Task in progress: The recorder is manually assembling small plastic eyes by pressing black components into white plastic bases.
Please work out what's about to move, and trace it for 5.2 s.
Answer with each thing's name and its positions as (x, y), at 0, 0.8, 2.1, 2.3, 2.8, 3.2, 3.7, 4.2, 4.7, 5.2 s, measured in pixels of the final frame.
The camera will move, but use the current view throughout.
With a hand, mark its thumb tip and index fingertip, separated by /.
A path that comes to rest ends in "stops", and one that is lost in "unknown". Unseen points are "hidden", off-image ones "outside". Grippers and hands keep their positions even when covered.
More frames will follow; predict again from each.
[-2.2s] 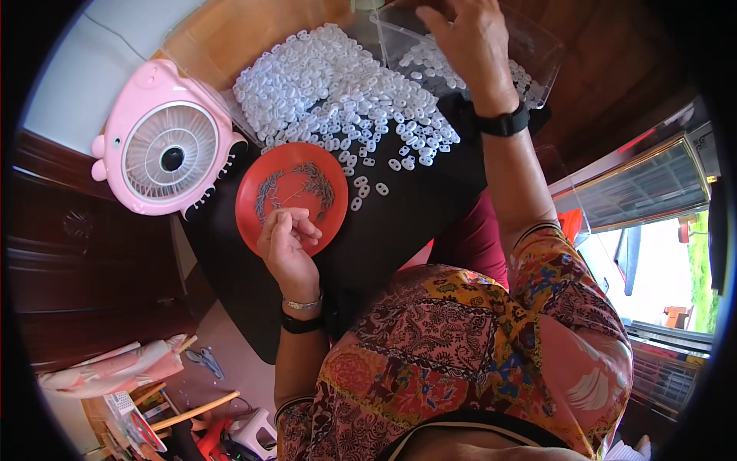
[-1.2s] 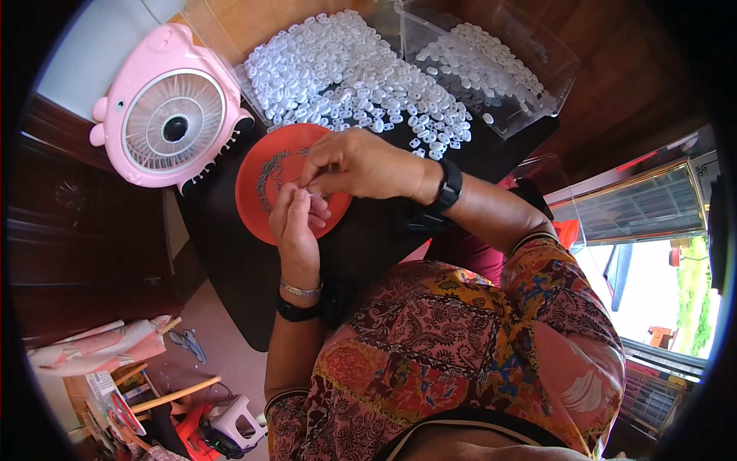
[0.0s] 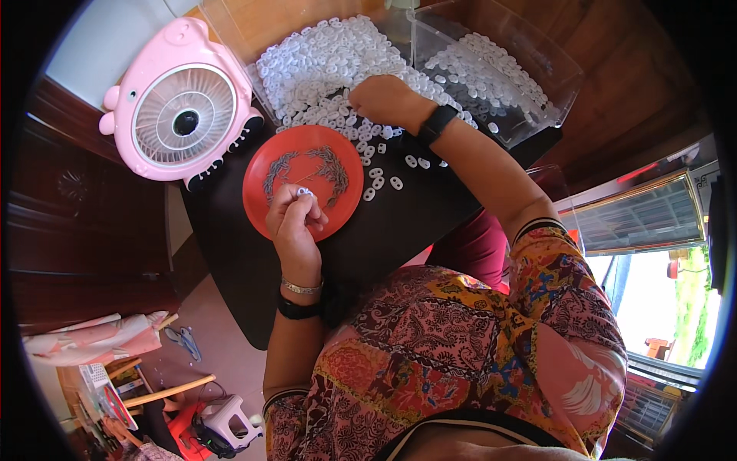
white oval plastic base: (304, 192) (279, 191) (300, 187) (300, 187) (304, 188) (306, 188) (306, 189) (307, 190) (312, 191) (306, 190)
thin metal pin: hidden hidden hidden (296, 174) (305, 182) (306, 182) (309, 183) (312, 184) (315, 184) (308, 183)
left hand: (303, 196)/(310, 201) (278, 195)/(286, 196) (299, 190)/(307, 193) (298, 190)/(307, 193) (302, 189)/(312, 197) (304, 190)/(315, 198) (305, 191)/(314, 201) (308, 192)/(314, 202) (311, 192)/(319, 203) (305, 193)/(314, 202)
right hand: (363, 106)/(361, 106) (319, 176)/(321, 168) (314, 170)/(305, 169) (308, 169)/(306, 170) (302, 174)/(308, 183) (303, 174)/(311, 183) (304, 178)/(310, 185) (308, 172)/(313, 175) (350, 117)/(353, 116) (337, 125)/(338, 118)

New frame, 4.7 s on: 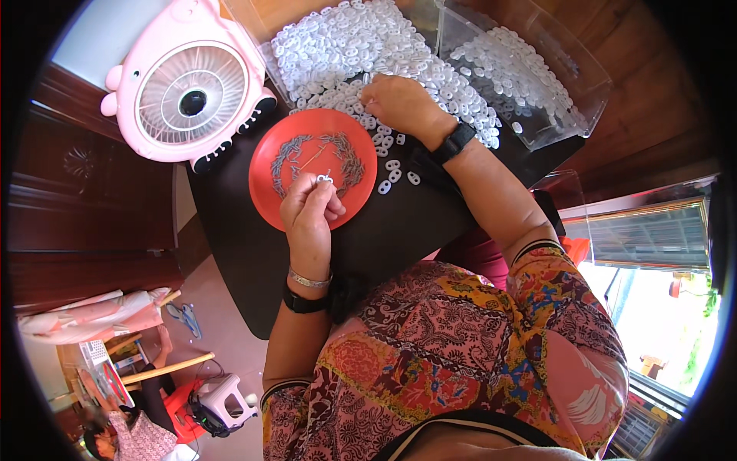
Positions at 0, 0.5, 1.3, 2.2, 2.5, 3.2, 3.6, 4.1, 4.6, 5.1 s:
white oval plastic piece: hidden hidden (318, 164) (319, 163) (321, 164) (315, 174) (314, 177) (316, 180) (313, 185) hidden
left hand: (324, 181)/(331, 192) (317, 181)/(326, 191) (311, 180)/(322, 188) (313, 180)/(321, 192) (314, 181)/(321, 193) (310, 178)/(325, 190) (301, 176)/(321, 183) (298, 180)/(320, 176) (296, 184)/(318, 183) (295, 182)/(316, 182)
right hand: (369, 103)/(372, 102) (355, 110)/(356, 103) (325, 161)/(316, 157) (327, 161)/(318, 159) (328, 163)/(319, 161) (325, 171)/(319, 170) (322, 192)/(313, 176) (321, 195)/(308, 176) (319, 196)/(310, 184) (435, 21)/outside

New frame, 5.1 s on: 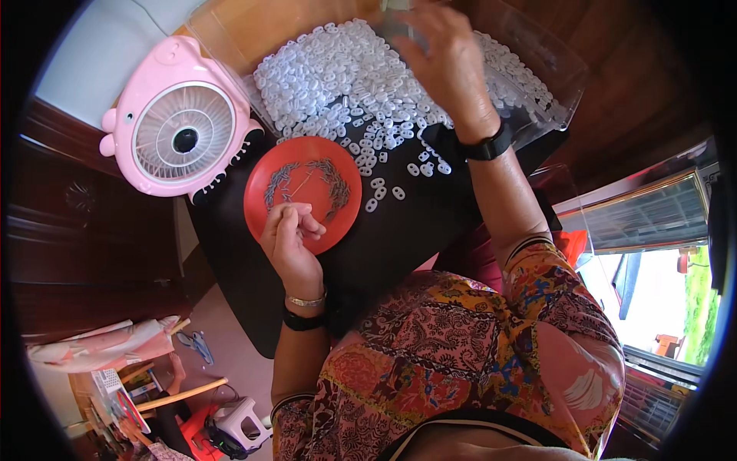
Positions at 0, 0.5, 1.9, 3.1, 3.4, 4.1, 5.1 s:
white oval plastic base: hidden hidden (304, 201) (290, 207) (292, 205) (308, 204) (310, 209)
left hand: (286, 210)/(305, 208) (287, 210)/(307, 209) (300, 204)/(315, 206) (289, 210)/(297, 213) (290, 209)/(298, 212) (306, 206)/(315, 210) (308, 211)/(317, 214)
right hand: (398, 40)/(399, 17) (370, 126)/(372, 128) (313, 201)/(312, 195) (329, 212)/(329, 205) (332, 214)/(332, 205) (313, 185)/(306, 180) (308, 179)/(323, 195)

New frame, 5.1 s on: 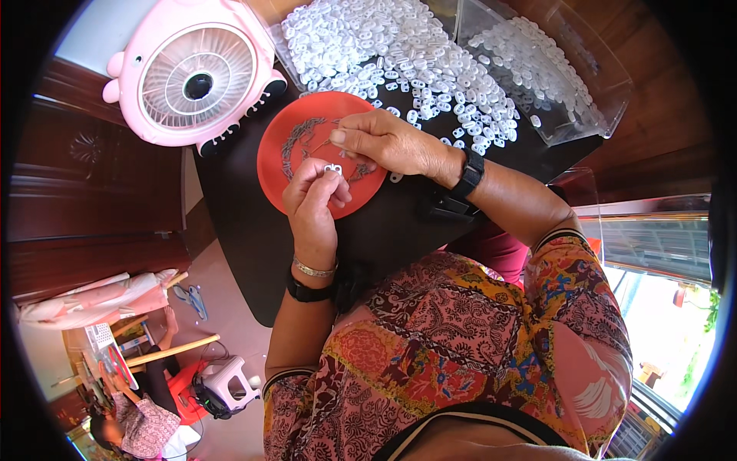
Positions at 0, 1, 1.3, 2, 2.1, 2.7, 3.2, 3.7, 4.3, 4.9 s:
thin metal pin: hidden hidden hidden hidden hidden (325, 144) (338, 164) (334, 161) stops
right hand: (334, 137)/(348, 156) (337, 161)/(344, 158) (341, 166)/(341, 160) (348, 146)/(356, 147) (345, 147)/(355, 146) (346, 150)/(345, 153) (345, 160)/(348, 158) (350, 164)/(354, 161) (368, 129)/(368, 125) (396, 187)/(400, 170)

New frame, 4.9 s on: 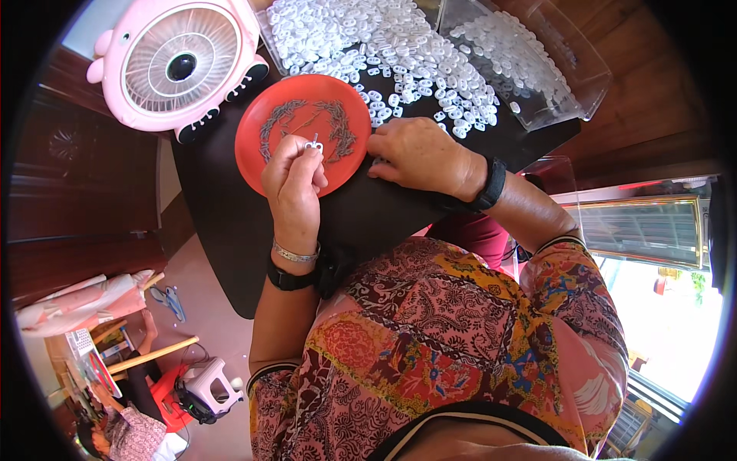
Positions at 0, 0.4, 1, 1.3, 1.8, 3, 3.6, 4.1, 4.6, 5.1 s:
white oval plastic base: (314, 146) (316, 148) (293, 147) (288, 145) (299, 144) (304, 148) (298, 146) (301, 142) (305, 148) hidden
thin metal pin: (316, 138) (317, 139) (296, 137) (285, 137) (296, 136) (303, 141) hidden hidden hidden hidden
white oval plastic piece: hidden (372, 144) (294, 135) (305, 141) (296, 133) (301, 131) (296, 137) (299, 140) (304, 146) hidden
left hand: (313, 148)/(317, 159) (315, 149)/(319, 160) (288, 150)/(301, 150) (279, 151)/(295, 154) (289, 150)/(305, 151) (299, 151)/(304, 160) (297, 148)/(303, 156) (289, 143)/(306, 145) (288, 143)/(305, 152) (285, 146)/(303, 158)
right hand: (377, 170)/(380, 154) (373, 141)/(368, 138) (299, 126)/(293, 129) (307, 131)/(302, 135) (301, 134)/(291, 129) (305, 130)/(297, 128) (307, 147)/(296, 137) (311, 163)/(295, 142) (309, 166)/(298, 142) (308, 161)/(307, 150)

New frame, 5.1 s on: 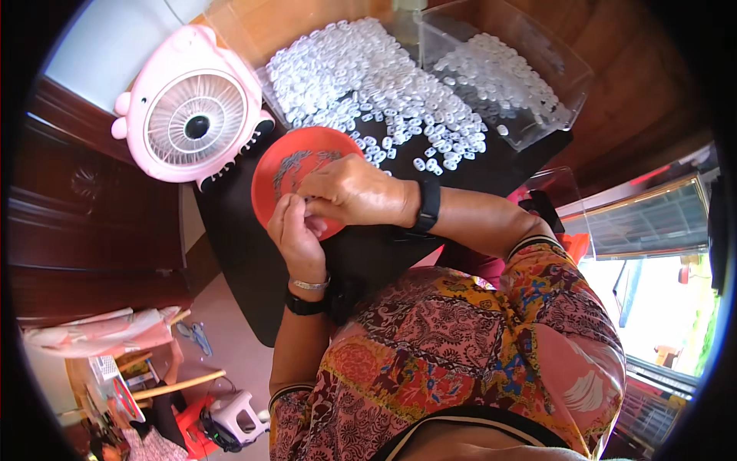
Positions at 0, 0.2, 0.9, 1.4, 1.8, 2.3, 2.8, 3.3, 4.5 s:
left hand: (293, 196)/(311, 204) (289, 196)/(310, 202) (295, 193)/(314, 197) (296, 194)/(315, 198) (294, 195)/(312, 200) (293, 196)/(306, 189) (277, 195)/(290, 200) (283, 208)/(297, 211) (258, 191)/(269, 195)
right hand: (314, 207)/(313, 198) (318, 190)/(316, 178) (400, 145)/(396, 140) (396, 149)/(397, 145) (394, 156)/(393, 151) (314, 199)/(314, 191) (294, 197)/(296, 190) (302, 207)/(301, 197) (326, 175)/(317, 169)

